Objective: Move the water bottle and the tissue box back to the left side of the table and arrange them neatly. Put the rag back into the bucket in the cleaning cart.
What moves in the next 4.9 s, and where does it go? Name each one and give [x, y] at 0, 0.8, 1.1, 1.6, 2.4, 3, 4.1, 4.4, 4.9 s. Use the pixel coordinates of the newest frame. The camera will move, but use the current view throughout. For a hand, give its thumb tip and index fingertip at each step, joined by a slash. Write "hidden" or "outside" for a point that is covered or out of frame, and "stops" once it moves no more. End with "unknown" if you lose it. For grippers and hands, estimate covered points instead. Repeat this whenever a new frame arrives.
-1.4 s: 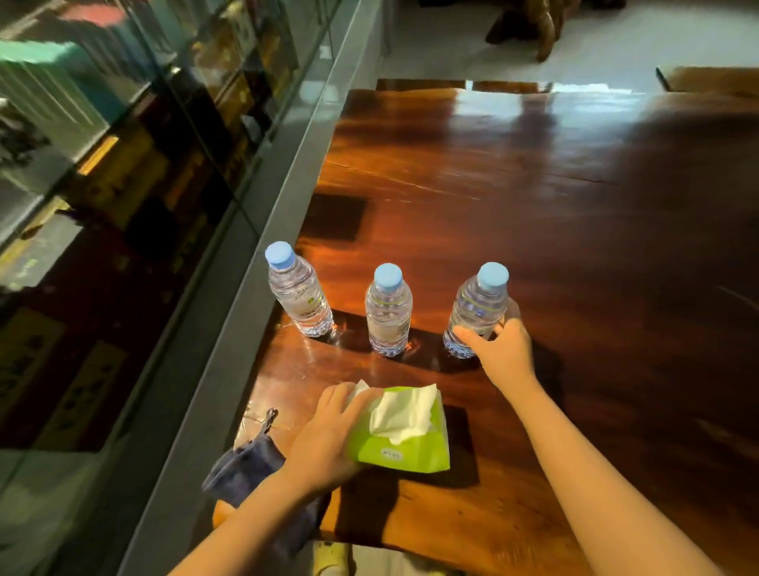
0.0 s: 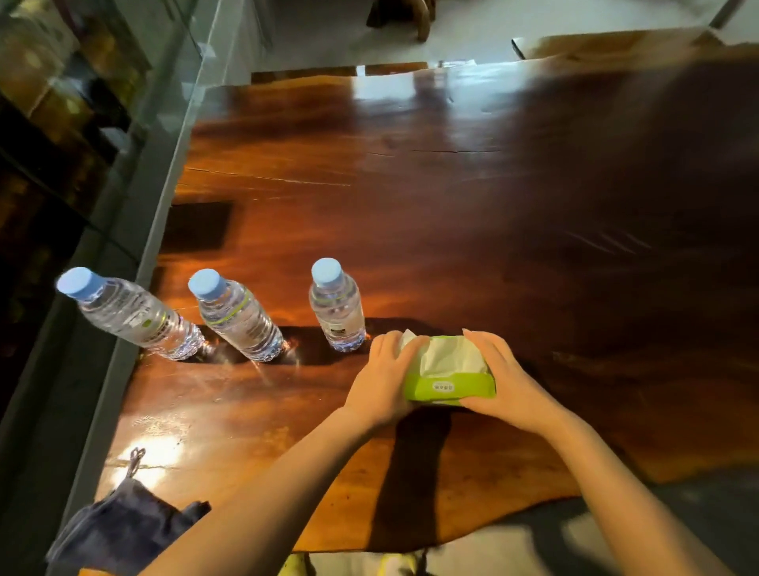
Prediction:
green tissue pack: [447, 369] [386, 407] [378, 408] [380, 410] [380, 410] [380, 410] hidden hidden hidden
dark blue-gray rag: [125, 532] [125, 532] [125, 532] [125, 532] [122, 548] [185, 459] hidden hidden hidden
left hand: [435, 396]/[424, 337] [379, 447]/[361, 367] [353, 465]/[335, 371] [128, 571]/[119, 468] outside/[117, 543] [158, 461]/[169, 439] unknown
right hand: [457, 401]/[462, 329] [400, 440]/[400, 368] [393, 452]/[404, 358] [200, 558]/[204, 484] [146, 564]/[159, 522] [218, 456]/[205, 430] unknown

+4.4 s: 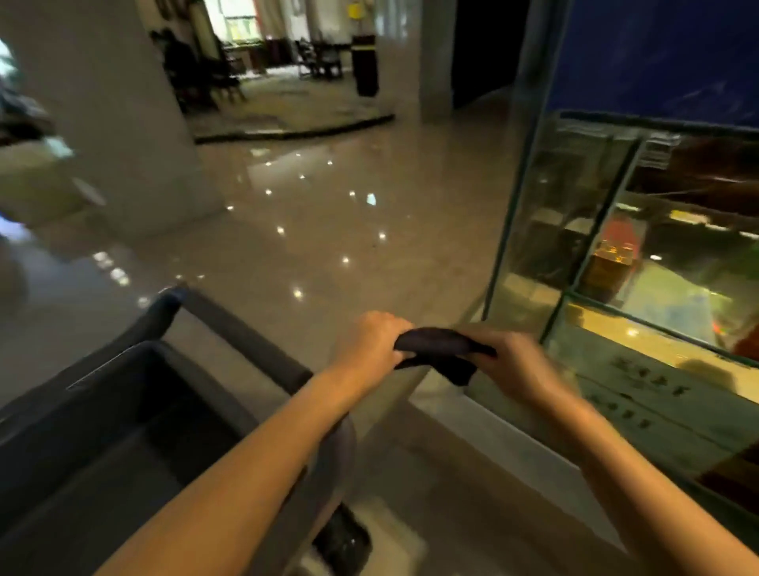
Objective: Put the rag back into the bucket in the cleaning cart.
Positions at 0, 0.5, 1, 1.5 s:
dark blue-gray rag: [441, 352] [154, 420] outside outside
left hand: [410, 348]/[419, 335] [126, 444]/[136, 429] outside outside
right hand: [465, 358]/[451, 345] [184, 418]/[156, 407] [96, 561]/[85, 565] outside/[99, 550]

